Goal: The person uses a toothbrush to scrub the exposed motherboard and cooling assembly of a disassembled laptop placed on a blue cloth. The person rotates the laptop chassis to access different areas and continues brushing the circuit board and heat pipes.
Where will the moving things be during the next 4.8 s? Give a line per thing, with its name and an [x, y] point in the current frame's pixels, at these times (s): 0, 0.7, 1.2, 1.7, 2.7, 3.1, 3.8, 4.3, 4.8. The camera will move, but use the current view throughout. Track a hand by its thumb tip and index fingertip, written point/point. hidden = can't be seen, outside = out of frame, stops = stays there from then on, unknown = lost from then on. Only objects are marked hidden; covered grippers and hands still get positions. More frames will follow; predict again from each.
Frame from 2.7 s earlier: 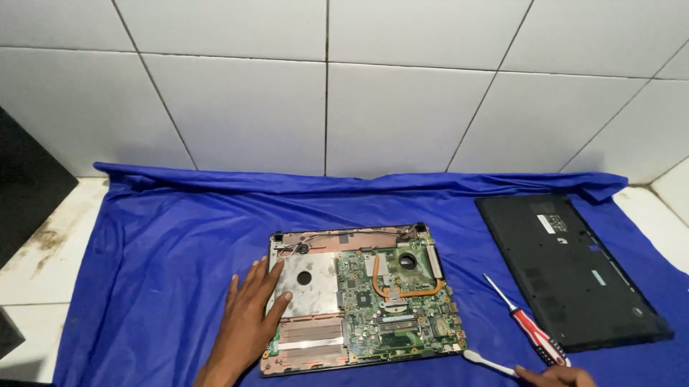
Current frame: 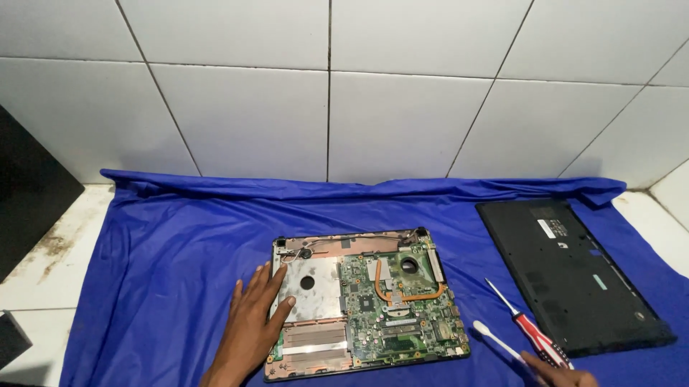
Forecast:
white and purple toothbrush: [506, 347] [482, 328] [481, 314] [457, 326] [436, 307] [442, 278] [407, 281] [385, 288] [365, 271]
right hand: outside/[519, 357] [514, 346]/[499, 327] [517, 329]/[499, 311] [457, 357]/[460, 336] [459, 336]/[453, 310] [458, 303]/[452, 280] [416, 313]/[411, 292] [388, 327]/[388, 297] [369, 313]/[370, 284]

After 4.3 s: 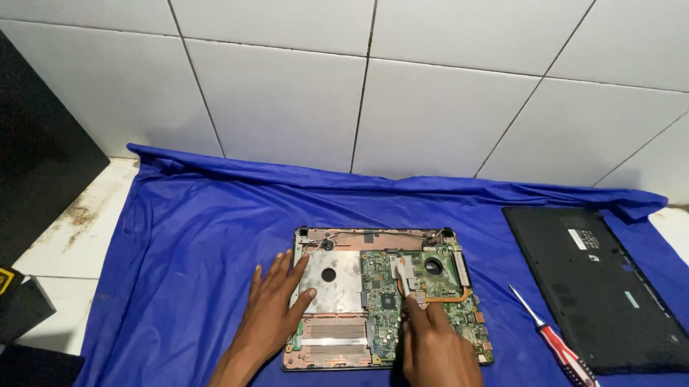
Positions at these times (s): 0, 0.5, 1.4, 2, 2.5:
white and purple toothbrush: [406, 288] [387, 269] [379, 307] [390, 284] [386, 269]
right hand: [407, 328]/[408, 297] [389, 313]/[391, 283] [369, 359]/[380, 313] [389, 325]/[387, 295] [391, 308]/[387, 279]

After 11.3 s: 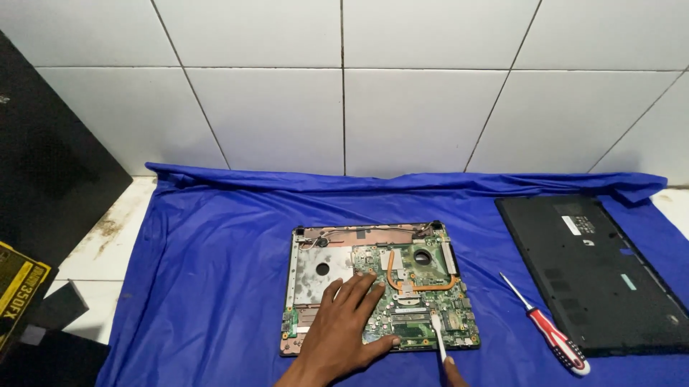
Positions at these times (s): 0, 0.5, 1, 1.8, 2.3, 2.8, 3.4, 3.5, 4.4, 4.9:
white and purple toothbrush: hidden hidden hidden [397, 327] [375, 317] [371, 318] [387, 266] [388, 254] [379, 260] [378, 336]
left hand: [398, 340]/[383, 285] [397, 340]/[382, 286] [398, 344]/[383, 289] [379, 318]/[375, 279] [350, 300]/[352, 268] [357, 307]/[357, 272] [355, 311]/[356, 274] [355, 310]/[356, 274] [356, 308]/[356, 275] [348, 248]/[346, 221]

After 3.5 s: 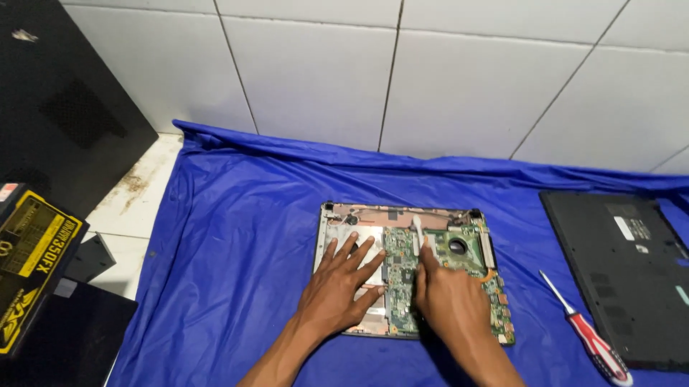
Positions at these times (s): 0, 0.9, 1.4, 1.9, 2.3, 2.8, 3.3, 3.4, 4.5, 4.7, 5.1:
white and purple toothbrush: [421, 238] [411, 243] [402, 319] [464, 266] [450, 256] [440, 255] [400, 270] [401, 266] [382, 269] [381, 278] [470, 245]
laptop chassis with exposed motherboard: [408, 271] [408, 271] [408, 273] [410, 279] [427, 290] [429, 289] [431, 285] [432, 286] [423, 277] stops
left hand: [382, 291]/[386, 254] [384, 290]/[385, 255] [378, 226]/[378, 198] [354, 258]/[332, 256] [366, 230]/[358, 225] [377, 210]/[370, 188] [376, 209]/[369, 189] [376, 209]/[369, 189] [368, 205]/[361, 185] stops
right hand: [423, 272]/[426, 258] [414, 280]/[417, 257] [438, 362]/[417, 322] [484, 291]/[477, 270] [474, 289]/[464, 245] [440, 297]/[440, 263] [400, 320]/[402, 280] [399, 315]/[404, 274] [379, 324]/[384, 282] [382, 330]/[386, 289] [466, 287]/[469, 258]

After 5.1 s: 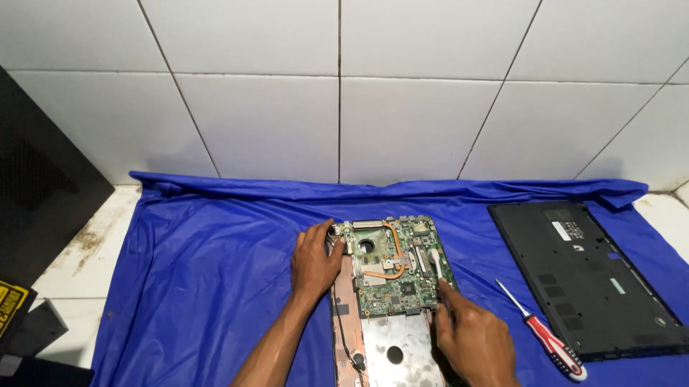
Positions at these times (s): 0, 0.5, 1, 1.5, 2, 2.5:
white and purple toothbrush: [438, 272] [471, 287] [470, 319] [456, 335] [473, 370] outside
laptop chassis with exposed motherboard: [396, 309] [400, 313] [374, 323] [376, 325] [392, 306] [393, 306]
left hand: [340, 241]/[331, 222] [343, 242]/[333, 222] [340, 247]/[334, 224] [365, 263]/[357, 233] [358, 252]/[343, 228] [359, 252]/[344, 227]
right hand: [439, 314]/[439, 285] [463, 319]/[472, 290] [481, 358]/[477, 327] [484, 352]/[471, 333] [503, 374]/[492, 365] outside

